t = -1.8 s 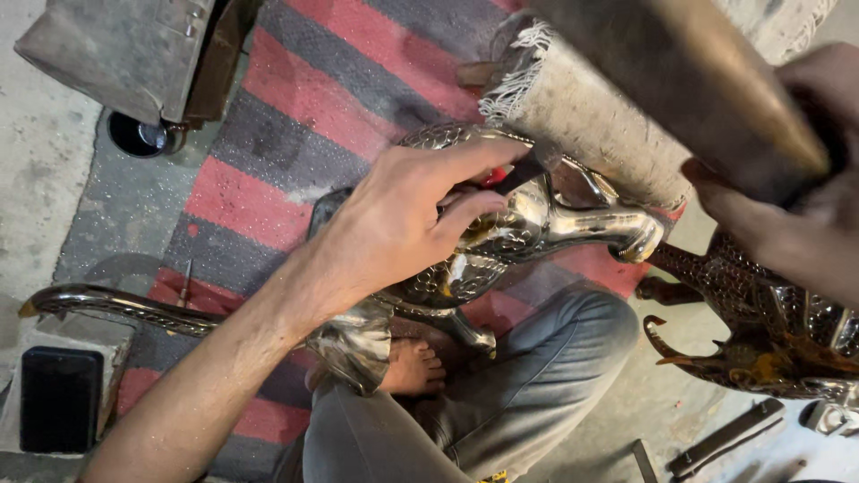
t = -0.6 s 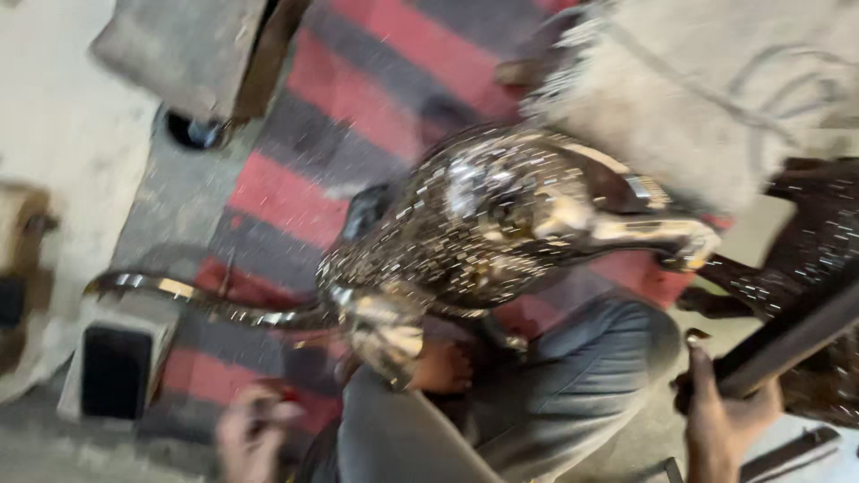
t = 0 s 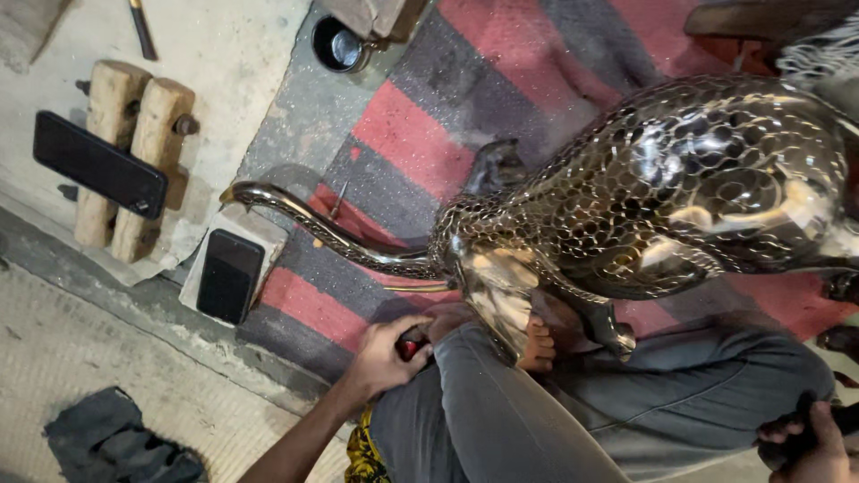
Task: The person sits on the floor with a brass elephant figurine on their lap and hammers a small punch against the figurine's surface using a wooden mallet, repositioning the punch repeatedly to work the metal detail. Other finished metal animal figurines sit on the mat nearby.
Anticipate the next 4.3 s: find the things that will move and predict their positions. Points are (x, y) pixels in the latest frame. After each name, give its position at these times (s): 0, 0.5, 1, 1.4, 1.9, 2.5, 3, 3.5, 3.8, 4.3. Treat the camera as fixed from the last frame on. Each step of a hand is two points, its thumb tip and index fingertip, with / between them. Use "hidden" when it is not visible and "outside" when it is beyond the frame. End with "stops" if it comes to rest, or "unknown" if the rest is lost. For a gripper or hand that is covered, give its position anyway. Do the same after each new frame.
dark steel punch with red tape: (411, 342) (410, 330) (415, 324) (413, 330) (398, 345) outside outside outside outside outside
flat wooden mallet stick: (812, 432) (808, 430) (809, 428) (811, 431) outside outside outside outside outside outside
left hand: (436, 347)/(436, 307) (437, 347)/(433, 309) (444, 348)/(441, 309) (436, 347)/(431, 314) (430, 347)/(417, 340) outside outside outside outside outside
right hand: (826, 380)/(804, 397) (820, 373)/(803, 379) (818, 384)/(820, 386) (824, 380)/(816, 384) (858, 388)/(855, 403) outside outside outside outside outside

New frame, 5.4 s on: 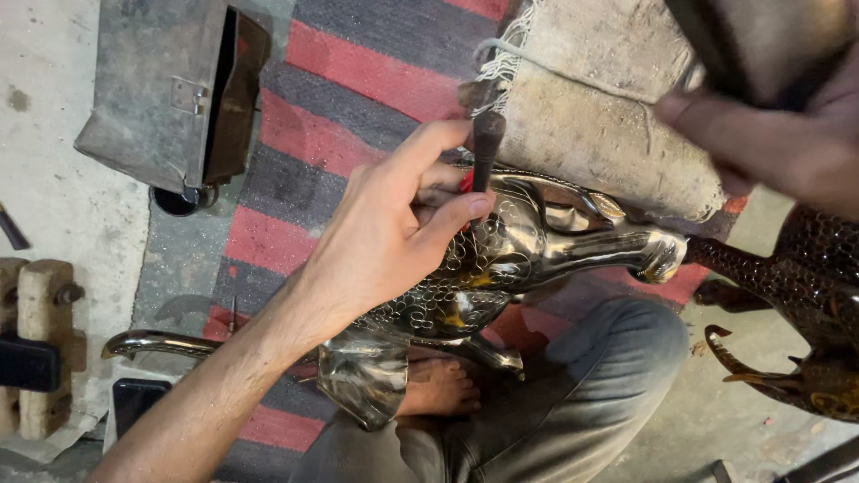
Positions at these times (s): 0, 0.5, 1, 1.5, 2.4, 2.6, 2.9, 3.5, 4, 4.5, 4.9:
dark steel punch with red tape: (483, 158) (531, 177) (550, 228) (557, 222) (540, 198) (535, 195) (527, 194) (470, 195) (480, 180) (480, 203) (518, 197)
flat wooden mallet stick: (758, 47) (685, 94) (641, 214) (663, 238) (785, 131) (627, 106) (752, 96) (542, 78) (756, 102) (512, 136) (566, 126)
left hand: (482, 202)/(483, 135) (505, 215)/(523, 159) (508, 246)/(566, 212) (502, 239)/(562, 210) (502, 232)/(531, 179) (505, 227)/(532, 175) (493, 230)/(517, 174) (471, 235)/(463, 185) (479, 227)/(476, 159) (479, 229)/(484, 168) (503, 234)/(521, 175)
right hand: (661, 142)/(686, 113) (673, 215)/(709, 168) (644, 288)/(682, 283) (616, 294)/(646, 280) (699, 232)/(711, 236) (673, 210)/(713, 195) (668, 217)/(705, 194) (676, 199)/(676, 146) (665, 193)/(672, 144) (679, 205)/(687, 162) (665, 218)/(691, 182)

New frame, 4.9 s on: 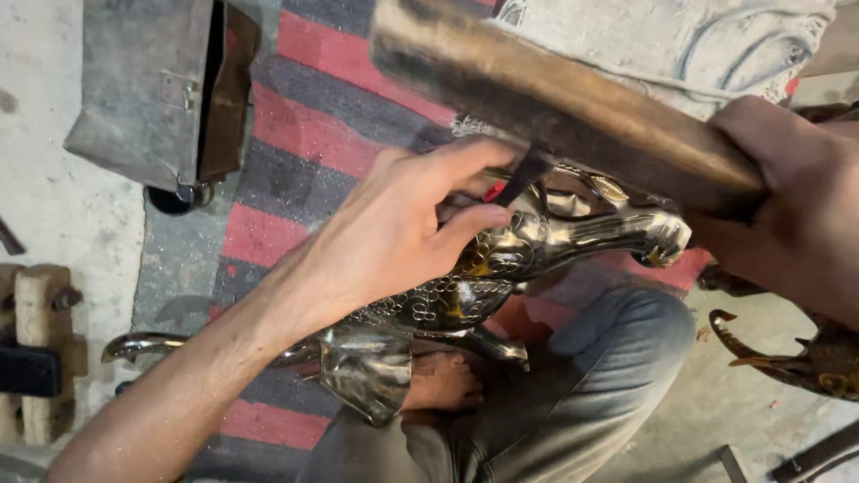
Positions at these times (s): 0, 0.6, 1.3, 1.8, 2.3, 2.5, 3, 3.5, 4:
dark steel punch with red tape: (521, 178) (557, 226) (547, 292) (548, 207) (545, 219) (532, 218) (495, 210) (434, 230) (505, 194)
flat wooden mallet stick: (566, 107) (813, 189) (635, 336) (758, 264) (787, 220) (787, 185) (742, 129) (468, 160) (767, 151)
left hand: (507, 218)/(523, 156) (509, 245)/(574, 201) (481, 250)/(576, 275) (509, 243)/(558, 182) (497, 242)/(553, 196) (501, 245)/(537, 187) (478, 244)/(479, 196) (460, 249)/(445, 222) (489, 240)/(498, 173)
right hand: (671, 197)/(697, 159) (663, 263)/(701, 270) (608, 321)/(630, 329) (640, 306)/(665, 297) (685, 254)/(699, 270) (704, 219)/(702, 235) (670, 179)/(683, 185) (658, 177)/(678, 174) (669, 199)/(693, 190)

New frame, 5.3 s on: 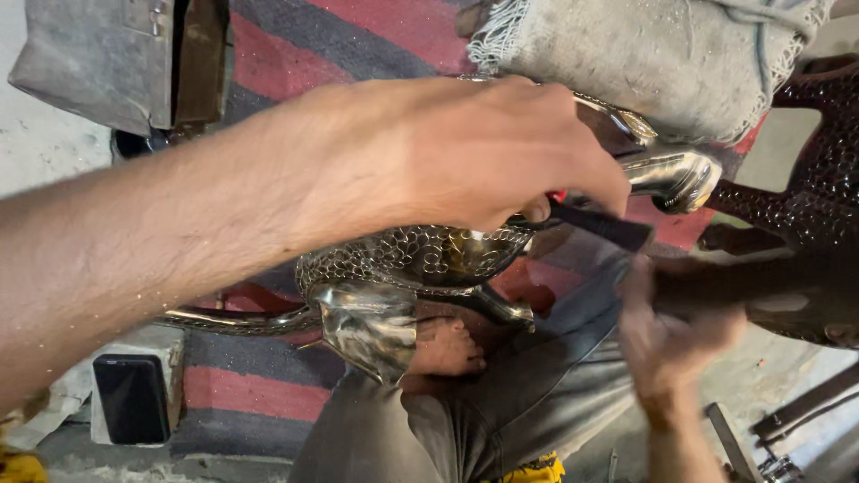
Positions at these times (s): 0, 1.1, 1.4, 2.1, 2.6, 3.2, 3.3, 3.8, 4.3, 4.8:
dark steel punch with red tape: (599, 223) (504, 164) (454, 171) (562, 140) (573, 185) (600, 214) (598, 225) (587, 257) (586, 232) (560, 190)
flat wooden mallet stick: (752, 284) (549, 90) (467, 96) outside (668, 158) (813, 274) (752, 242) (772, 331) (797, 315) (802, 216)
left hand: (517, 179)/(621, 202) (502, 193)/(490, 139) (480, 196)/(463, 167) (532, 182)/(559, 107) (543, 200)/(607, 135) (521, 189)/(634, 187) (521, 195)/(628, 194) (533, 210)/(558, 224) (515, 189)/(612, 200) (521, 208)/(559, 166)
right hand: (643, 260)/(681, 258) (665, 174)/(693, 136) (670, 162)/(686, 117) (700, 218)/(733, 199) (755, 236)/(781, 217) (669, 265)/(693, 260) (655, 269)/(684, 267) (643, 272)/(660, 278) (672, 263)/(692, 270) (736, 247)/(778, 244)

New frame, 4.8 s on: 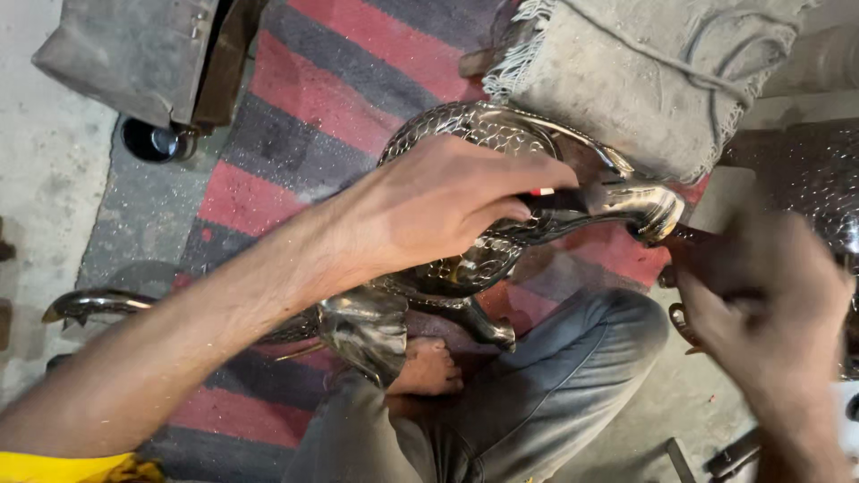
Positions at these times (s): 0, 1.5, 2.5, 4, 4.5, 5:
dark steel punch with red tape: (561, 201) (544, 176) (575, 272) (551, 296) (580, 224) (568, 251)
flat wooden mallet stick: (745, 241) (794, 140) (723, 325) (692, 392) (721, 323) (716, 354)
left hand: (527, 216)/(562, 180) (527, 208)/(548, 147) (527, 218)/(573, 242) (547, 231)/(588, 261) (532, 238)/(598, 207) (512, 227)/(584, 240)
right hand: (695, 266)/(728, 264) (663, 243)/(694, 230) (598, 300)/(614, 306) (597, 292)/(616, 307) (605, 299)/(620, 309) (608, 302)/(626, 311)

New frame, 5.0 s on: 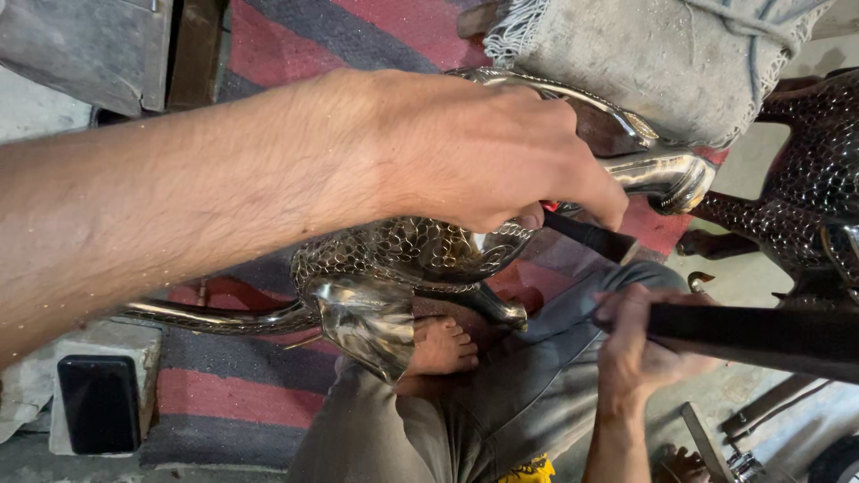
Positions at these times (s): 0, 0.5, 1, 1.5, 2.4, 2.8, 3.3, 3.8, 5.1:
dark steel punch with red tape: (587, 233) (581, 216) (558, 197) (555, 185) (503, 161) (445, 189) (442, 174) hidden (572, 199)
flat wooden mallet stick: (752, 335) (687, 244) (846, 231) (841, 142) (648, 53) (423, 77) (404, 69) (476, 137) (767, 271)
left hand: (521, 208)/(605, 221) (498, 186)/(611, 187) (528, 211)/(583, 163) (513, 205)/(539, 165) (489, 192)/(481, 155) (471, 202)/(452, 175) (461, 192)/(441, 167) (456, 189)/(449, 162) (522, 195)/(596, 178)
right hand: (629, 280)/(649, 289) (668, 260)/(692, 268) (781, 213)/(767, 243) (730, 221)/(747, 213) (720, 153)/(706, 86) (701, 133)/(699, 90) (696, 147)/(682, 78) (668, 124)/(663, 81) (678, 261)/(697, 265)

